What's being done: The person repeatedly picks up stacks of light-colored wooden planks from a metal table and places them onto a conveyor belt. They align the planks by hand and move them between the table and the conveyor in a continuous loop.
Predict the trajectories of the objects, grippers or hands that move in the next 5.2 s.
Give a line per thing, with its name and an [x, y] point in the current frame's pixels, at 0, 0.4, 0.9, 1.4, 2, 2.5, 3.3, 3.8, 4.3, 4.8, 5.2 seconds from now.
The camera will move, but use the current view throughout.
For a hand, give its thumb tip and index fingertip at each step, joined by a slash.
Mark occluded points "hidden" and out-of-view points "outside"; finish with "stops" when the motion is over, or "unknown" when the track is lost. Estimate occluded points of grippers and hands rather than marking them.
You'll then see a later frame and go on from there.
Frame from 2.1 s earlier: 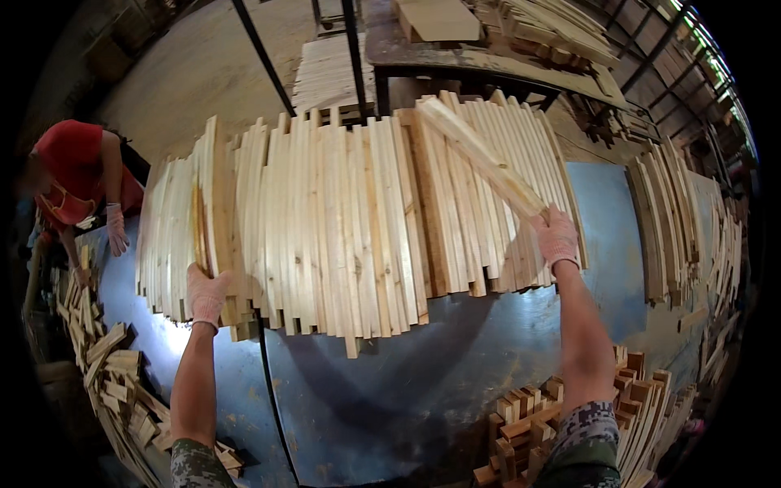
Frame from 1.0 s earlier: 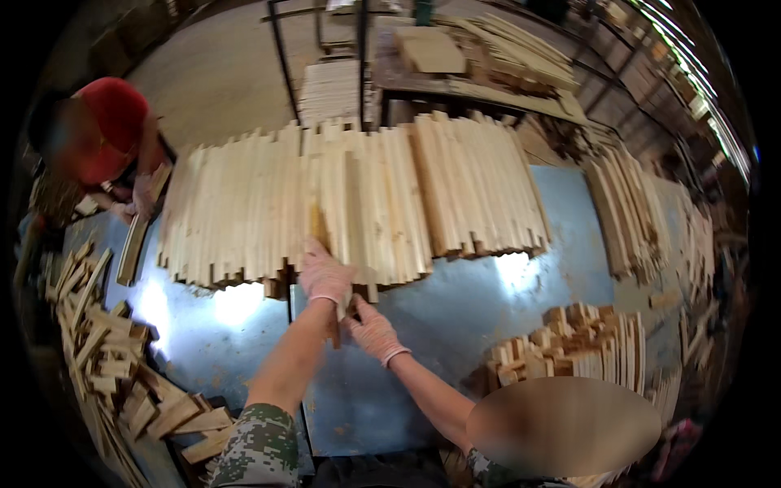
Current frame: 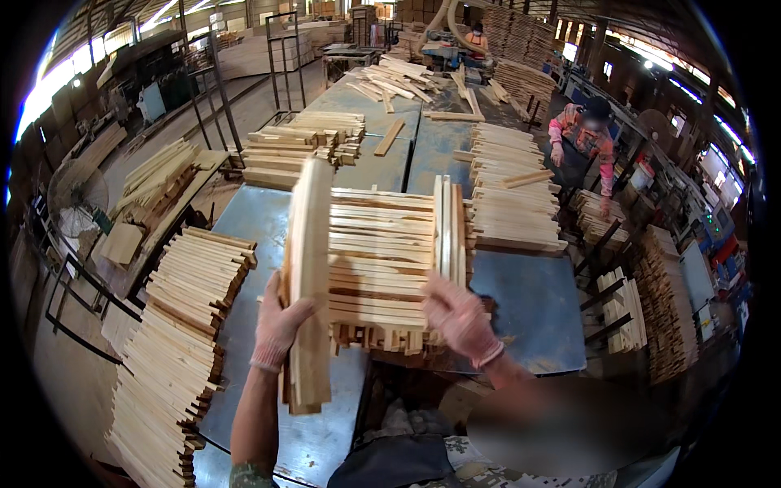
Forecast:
small bunch of wooden strips with a yellow stain: [304, 287] [418, 264] [433, 265] [421, 250] stops
single pale wooden plank: [314, 287] [433, 262] [438, 261] [413, 265] stops
wide batch of pale knotty wooden strips: [167, 354] [167, 354] [167, 354] [167, 354] [169, 378] [170, 378] [236, 418] [279, 435] stops
left hand: [313, 303]/[287, 269] [434, 270]/[405, 243] [401, 281]/[377, 258] [251, 431]/[247, 439] [202, 442]/[196, 456] [205, 442]/[198, 453] outside outside outside outside outside
right hand: [423, 311]/[425, 286] [454, 264]/[468, 256] [473, 266]/[481, 239] [303, 407]/[301, 396] [220, 347]/[222, 326] [218, 345]/[223, 327] [295, 384]/[301, 367] [321, 376]/[323, 363] [315, 354]/[312, 340] [311, 343]/[309, 335] [310, 345]/[309, 337]

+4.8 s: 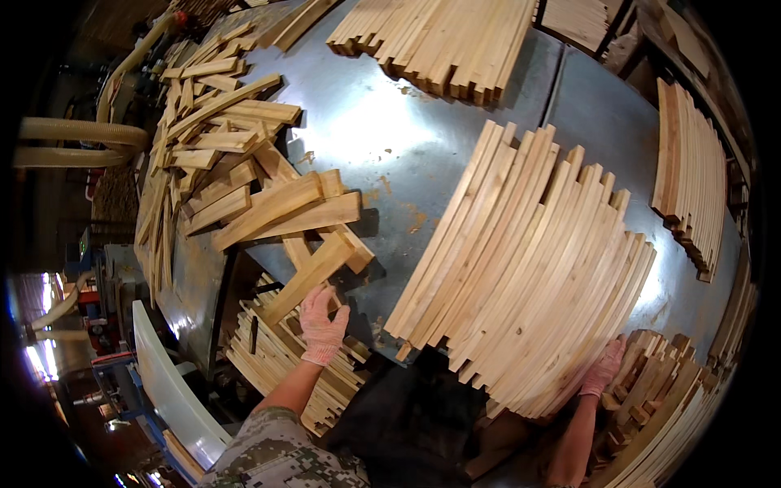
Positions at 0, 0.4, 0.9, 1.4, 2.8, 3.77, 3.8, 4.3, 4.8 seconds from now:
wide batch of pale knotty wooden strips: [525, 271] [525, 271] [525, 271] [526, 275] [295, 391] [237, 431] [234, 431] [214, 429] [206, 431]
loose tan wooden board: [307, 278] [292, 260] [258, 294] stops
short wide tan board: [307, 215] [310, 212] [322, 189] [326, 186] hidden hidden hidden hidden hidden
left hand: [348, 308]/[333, 289] [341, 285]/[328, 254] [366, 224]/[362, 211] [442, 243]/[441, 223] [253, 464]/[246, 437] [217, 471]/[216, 465] [214, 472]/[213, 465] [195, 460]/[191, 458] [197, 465]/[190, 458]
right hand: [617, 342]/[622, 332] [616, 339]/[619, 330] [609, 336]/[615, 330] [593, 338]/[594, 325] [388, 447]/[385, 377] [217, 432]/[219, 428] [215, 432]/[217, 427] [193, 435]/[194, 430] [185, 444]/[191, 436]

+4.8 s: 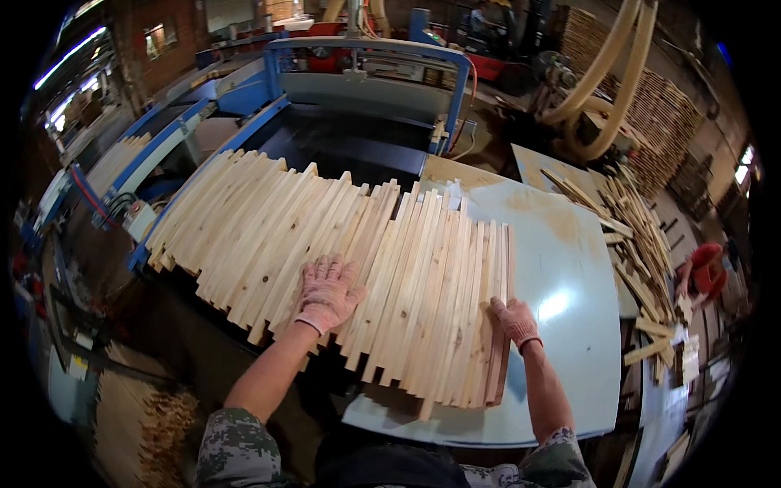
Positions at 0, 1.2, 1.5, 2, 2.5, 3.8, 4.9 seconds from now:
wide batch of pale knotty wooden strips: [409, 293] [364, 275] [354, 267] [385, 150] stops
thin pale wooden strip: hidden [426, 273] [390, 287] [405, 287] [431, 268] [431, 268] [420, 179]
left hand: [362, 291]/[349, 262] [373, 301]/[360, 264] [353, 305]/[349, 269] [206, 273]/[205, 253] [155, 232]/[136, 216] [280, 407]/[284, 404] [403, 221]/[408, 217]
right hand: [493, 299]/[502, 306] [418, 268]/[434, 244] [391, 273]/[410, 259] [408, 272]/[428, 251] [435, 287]/[443, 266] [311, 435]/[332, 421] outside

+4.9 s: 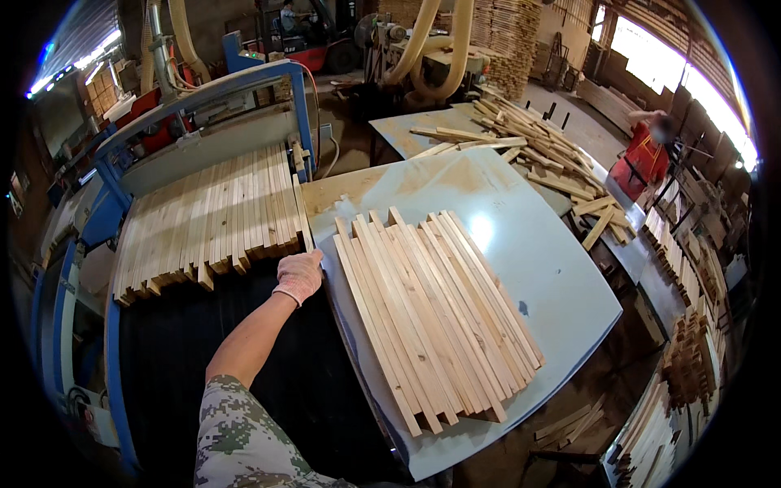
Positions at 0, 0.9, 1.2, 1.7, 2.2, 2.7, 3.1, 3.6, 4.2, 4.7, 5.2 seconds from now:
flat light wooden plank: hidden [647, 480] [647, 480] [647, 480] [647, 480] [647, 480] [645, 478] [644, 483] hidden outside outside
left hand: [312, 269]/[314, 261] [358, 274]/[362, 254] [507, 381]/[518, 362] [474, 440]/[466, 441] [498, 425]/[494, 424] [613, 431]/[606, 421] [619, 430]/[615, 425] [619, 431]/[614, 431] [606, 426]/[606, 425] [567, 429]/[566, 426] [574, 441]/[570, 439]
right hand: outside [455, 487]/[460, 482] outside outside outside outside outside/[641, 487] outside unknown

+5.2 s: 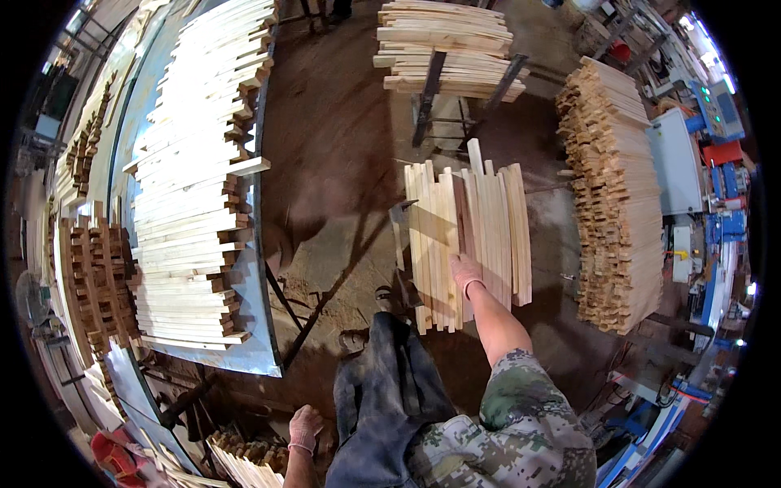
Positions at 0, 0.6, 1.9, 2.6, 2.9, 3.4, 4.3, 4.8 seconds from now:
wide batch of whitish wooden strips: [185, 268] [185, 268] [191, 298] [211, 342] [217, 369] outside outside outside
left hand: [308, 408]/[310, 406] [308, 402]/[311, 397] [191, 358]/[204, 360] [239, 391]/[242, 379] [250, 413]/[252, 401] outside outside outside
right hand: [455, 256]/[457, 258] [426, 207]/[442, 186] [207, 223]/[207, 205] [213, 280]/[216, 275] [210, 290]/[213, 287] [189, 433]/[193, 426] outside outside

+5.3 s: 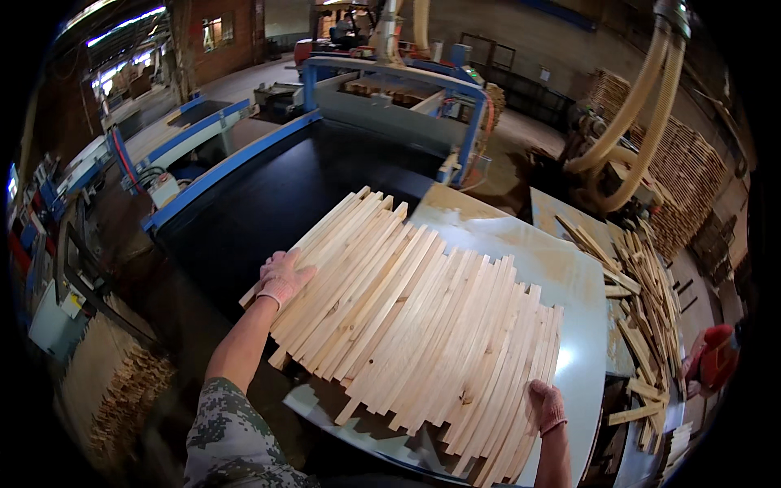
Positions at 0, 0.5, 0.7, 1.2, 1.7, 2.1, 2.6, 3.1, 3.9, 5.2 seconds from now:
narrow batch of pale wooden strips: [342, 281] [244, 220] [232, 208] [242, 194] hidden hidden hidden hidden hidden hidden
wide batch of whitish wooden strips: [454, 354] [305, 273] [290, 255] [305, 263] [314, 284] [314, 284] hidden hidden hidden hidden
left hand: [313, 272]/[296, 250] [234, 227]/[220, 213] [222, 229]/[210, 215] [222, 220]/[221, 210] [383, 370]/[400, 363] outside [432, 480]/[421, 479] outside outside unknown
right hand: [536, 385]/[532, 383] [390, 315]/[390, 316] [348, 288]/[347, 295] [322, 275]/[343, 294] [370, 451]/[377, 428] outside outside outside unknown

